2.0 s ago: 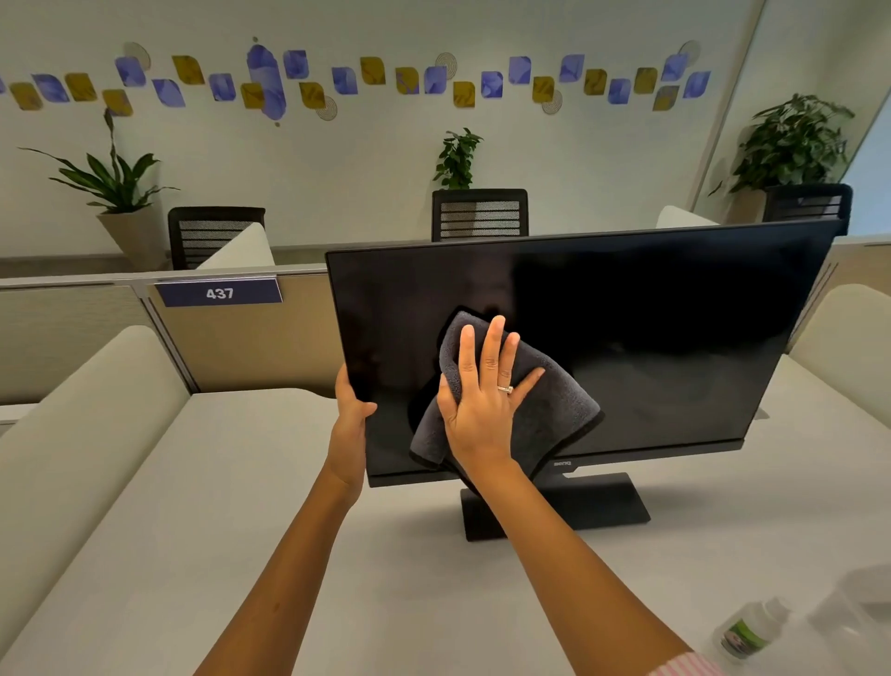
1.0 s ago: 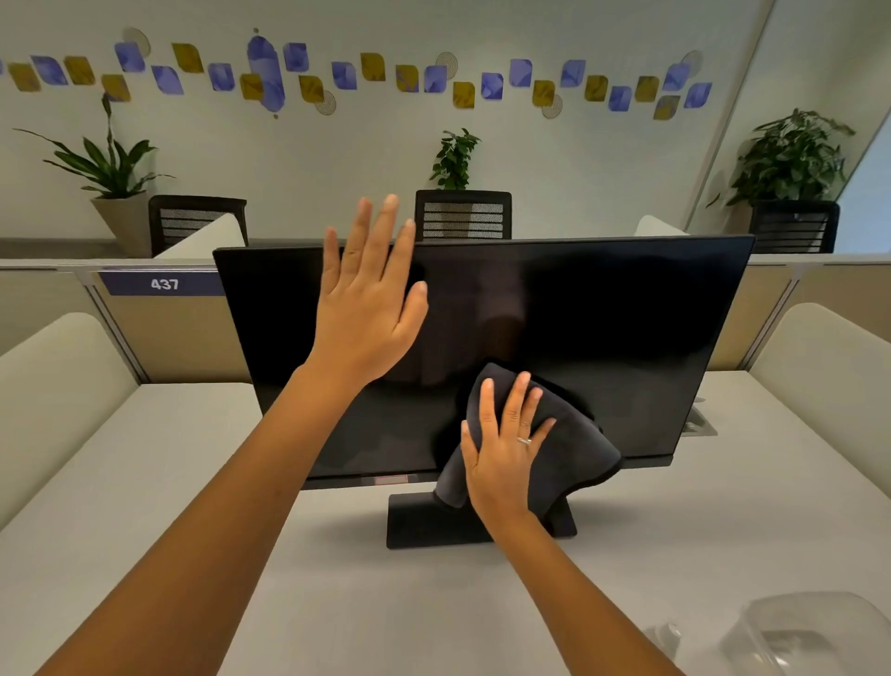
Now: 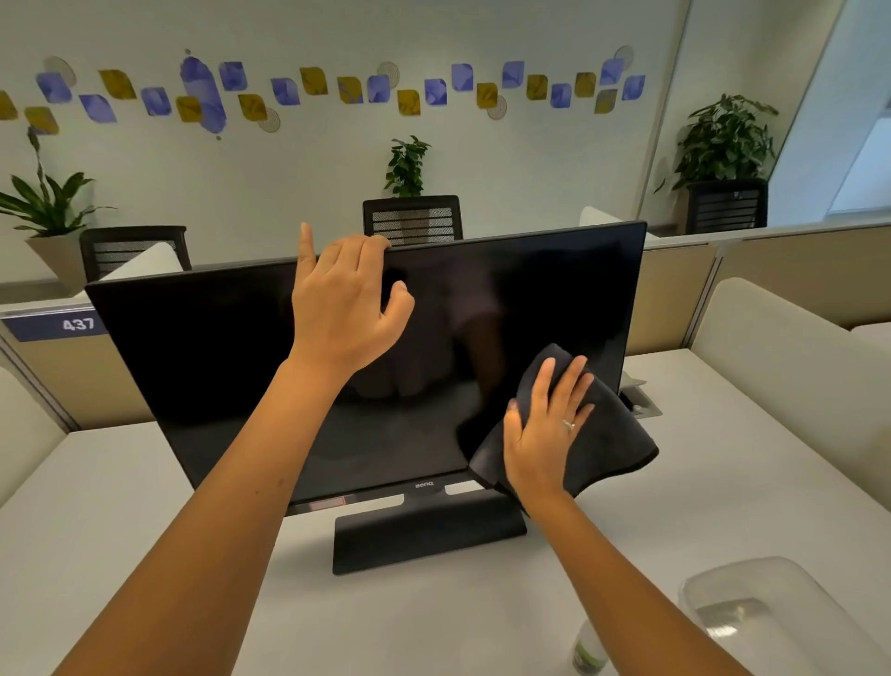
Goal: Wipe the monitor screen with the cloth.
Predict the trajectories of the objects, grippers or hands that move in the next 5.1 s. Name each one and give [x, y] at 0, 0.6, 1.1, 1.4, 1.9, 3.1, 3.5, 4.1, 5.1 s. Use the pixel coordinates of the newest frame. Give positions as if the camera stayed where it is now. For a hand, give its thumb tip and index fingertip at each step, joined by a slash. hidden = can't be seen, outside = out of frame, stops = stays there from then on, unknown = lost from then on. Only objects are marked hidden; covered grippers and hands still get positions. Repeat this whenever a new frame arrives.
gray and green microfiber cloth: [562, 426] [584, 383] [596, 409] [588, 444] [601, 332] [581, 335] [487, 340] [503, 354] [205, 384]
left hand: [395, 277]/[376, 251] [392, 276]/[379, 251] [390, 288]/[379, 248] [390, 287]/[377, 238] [394, 288]/[384, 247] [390, 285]/[386, 242] [380, 281]/[382, 235] [154, 313]/[156, 259] [88, 389]/[122, 346]
right hand: [518, 393]/[553, 358] [537, 338]/[572, 299] [566, 358]/[611, 332] [571, 387]/[614, 364] [596, 269]/[639, 239] [535, 280]/[566, 238] [422, 312]/[443, 257] [460, 290]/[502, 249] [122, 349]/[108, 299]

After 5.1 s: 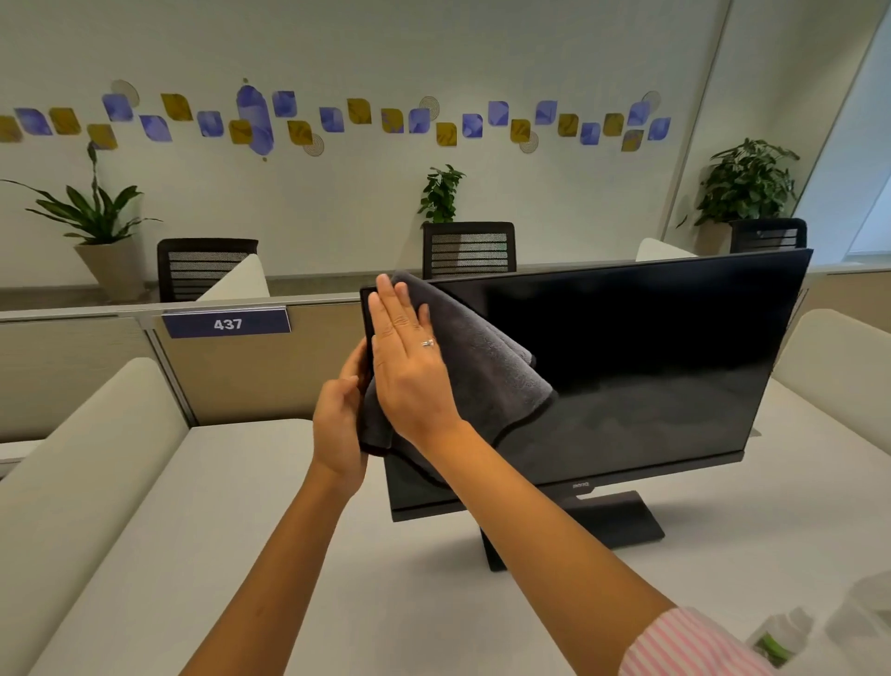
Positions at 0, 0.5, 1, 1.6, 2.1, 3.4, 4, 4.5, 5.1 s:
gray and green microfiber cloth: [452, 376] [444, 430] [484, 484] [479, 497] [476, 499] [556, 547] [509, 554] [589, 514] [563, 520]
left hand: [351, 376]/[373, 341] [339, 411]/[373, 382] [366, 468]/[387, 436] [365, 467]/[384, 437] [377, 472]/[388, 446] [387, 464]/[387, 438] [389, 464]/[383, 448] [470, 375]/[438, 321] [509, 315]/[484, 264]
right hand: [384, 343]/[381, 298] [374, 411]/[364, 372] [395, 479]/[402, 460] [426, 483]/[460, 448] [413, 493]/[434, 438] [497, 538]/[510, 490] [453, 557]/[479, 492] [575, 465]/[615, 448] [492, 525]/[513, 459]

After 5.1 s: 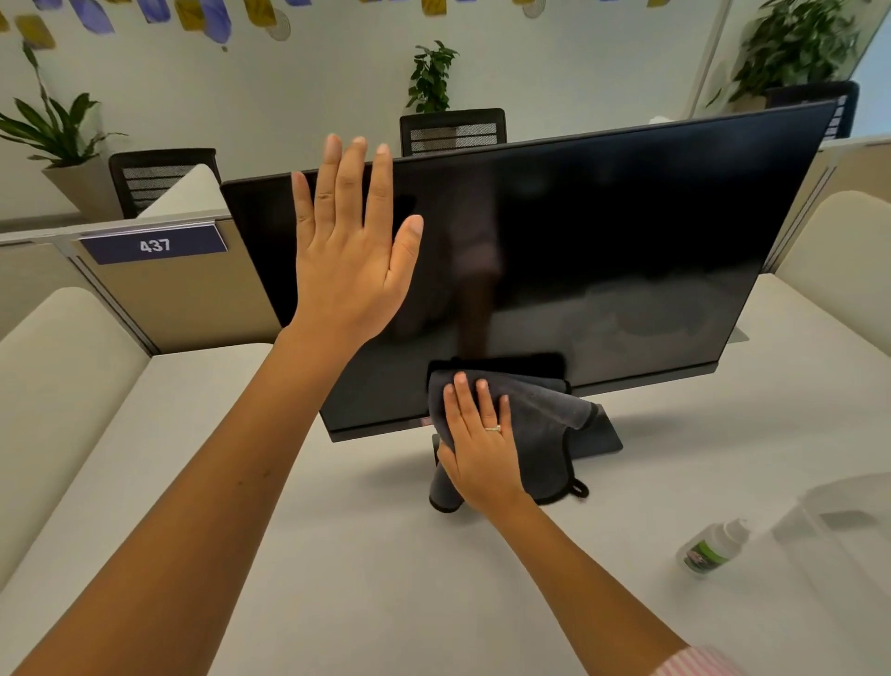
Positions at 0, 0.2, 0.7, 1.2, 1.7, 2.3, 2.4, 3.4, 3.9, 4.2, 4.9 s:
gray and green microfiber cloth: [510, 438] [535, 430] [491, 421] [578, 437] [563, 396] [528, 440] [564, 437] [593, 393] [674, 375] [714, 309] [657, 385]
left hand: [410, 212]/[379, 144] [414, 203]/[383, 143] [408, 202]/[378, 155] [461, 160]/[433, 143] [528, 154]/[508, 138] [518, 158]/[507, 136] [520, 159]/[508, 137] [510, 164]/[509, 136] [508, 166]/[509, 140] stops
right hand: [439, 444]/[457, 379] [490, 416]/[524, 372] [419, 426]/[430, 367] [517, 427]/[544, 374] [535, 346]/[577, 315] [477, 438]/[477, 384] [509, 422]/[525, 372] [614, 336]/[655, 330] [722, 314]/[753, 310] [722, 243]/[762, 224] [688, 330]/[722, 330]

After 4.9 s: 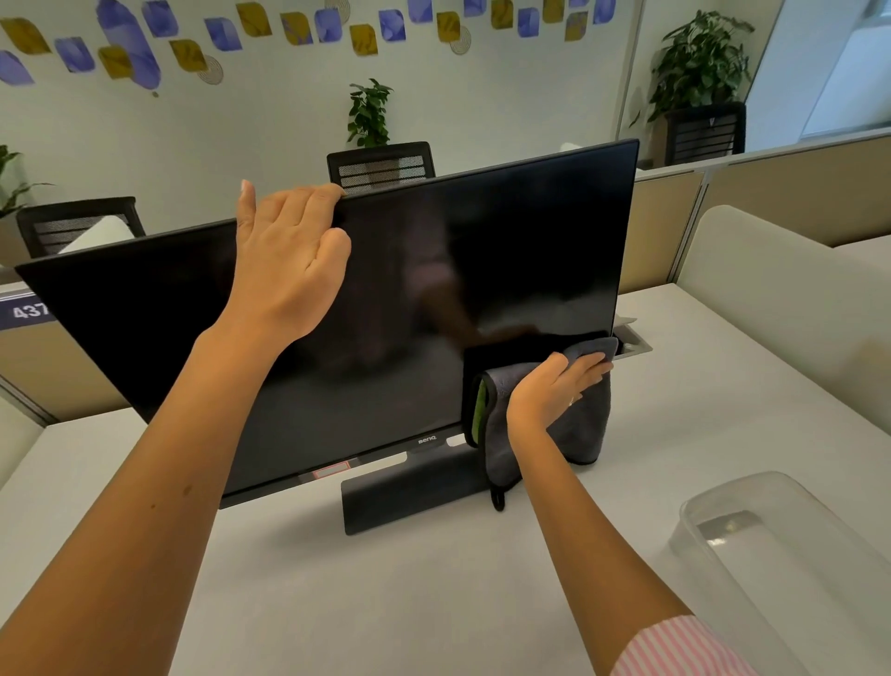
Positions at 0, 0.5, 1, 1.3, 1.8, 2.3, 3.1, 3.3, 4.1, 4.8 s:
gray and green microfiber cloth: [546, 410] [510, 353] [324, 414] [391, 423] [452, 376] [264, 356] [293, 494] [272, 533] [311, 457] [230, 455]
left hand: [324, 227]/[336, 191] [273, 238]/[298, 186] [131, 267]/[164, 215] [135, 266]/[167, 214] [94, 276]/[112, 212] [89, 367]/[115, 321] [93, 384]/[122, 338] [96, 381]/[119, 338] [110, 383]/[126, 341] [82, 383]/[131, 348]
right hand: [565, 354]/[599, 350] [471, 316]/[517, 281] [247, 428]/[242, 365] [340, 428]/[349, 370] [432, 328]/[472, 287] [190, 348]/[195, 272] [223, 500]/[239, 432] [198, 548]/[193, 482] [344, 408]/[351, 392] [154, 458]/[157, 407]

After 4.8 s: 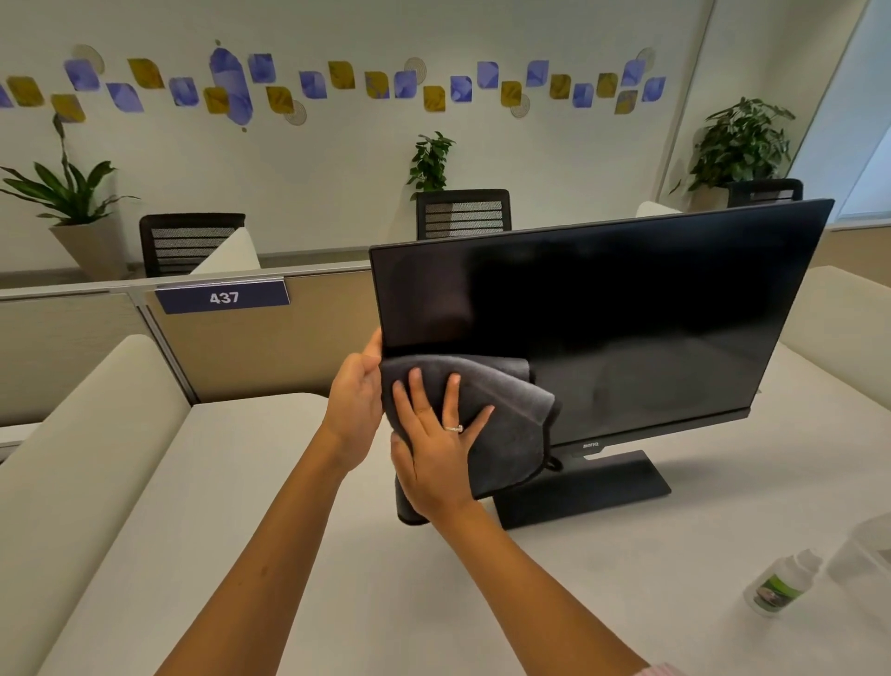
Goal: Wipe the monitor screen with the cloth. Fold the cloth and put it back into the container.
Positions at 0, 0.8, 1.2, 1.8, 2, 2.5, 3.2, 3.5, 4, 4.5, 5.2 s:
gray and green microfiber cloth: [465, 429] [496, 618] [590, 639] outside outside outside outside outside outside outside outside
right hand: [400, 424]/[408, 380] [521, 518]/[511, 530] [615, 544]/[587, 557] outside/[768, 652] outside/[777, 658] outside outside outside outside outside outside

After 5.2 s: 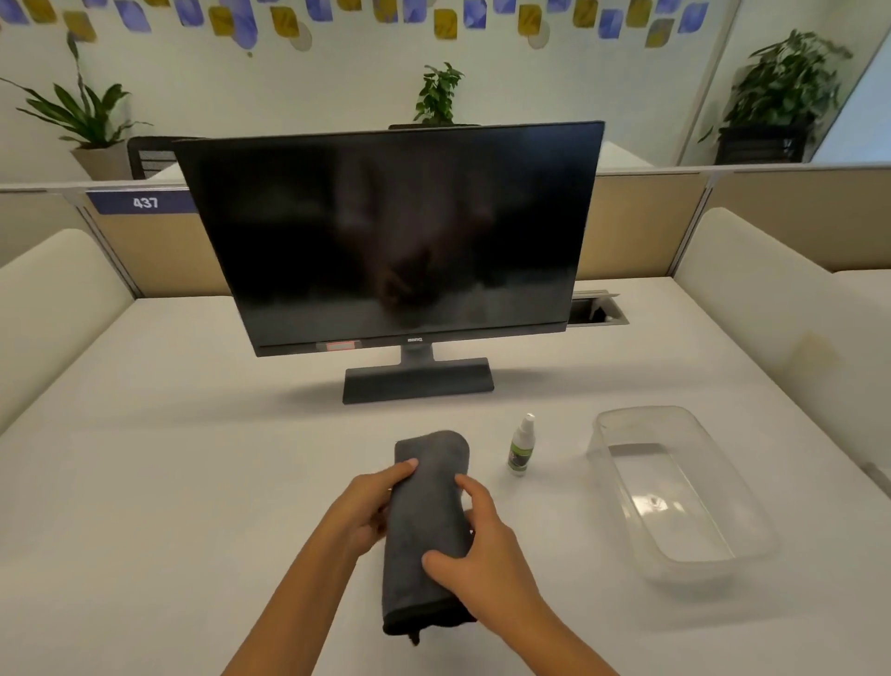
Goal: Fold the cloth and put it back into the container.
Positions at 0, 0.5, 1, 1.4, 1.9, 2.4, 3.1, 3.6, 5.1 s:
gray and green microfiber cloth: [427, 530] [643, 453] [700, 489] [680, 488] stops
small white spray bottle with green label: [521, 445] [521, 445] [521, 445] [521, 445] [521, 445] [521, 445] [523, 442] [618, 356] [618, 439]
left hand: [421, 459]/[420, 475] [584, 384]/[555, 365] [650, 430]/[633, 417] [657, 459]/[627, 420] [633, 422]/[613, 430] [646, 446]/[630, 426] [641, 495]/[618, 496] [638, 493]/[630, 511] [639, 493]/[625, 510]
right hand: [423, 545]/[451, 472] [661, 478]/[681, 406] [715, 471]/[697, 446] [701, 488]/[681, 467] [698, 528]/[669, 485] [682, 528]/[654, 484] [522, 421]/[519, 409] [635, 329]/[633, 323] [638, 410]/[632, 406]

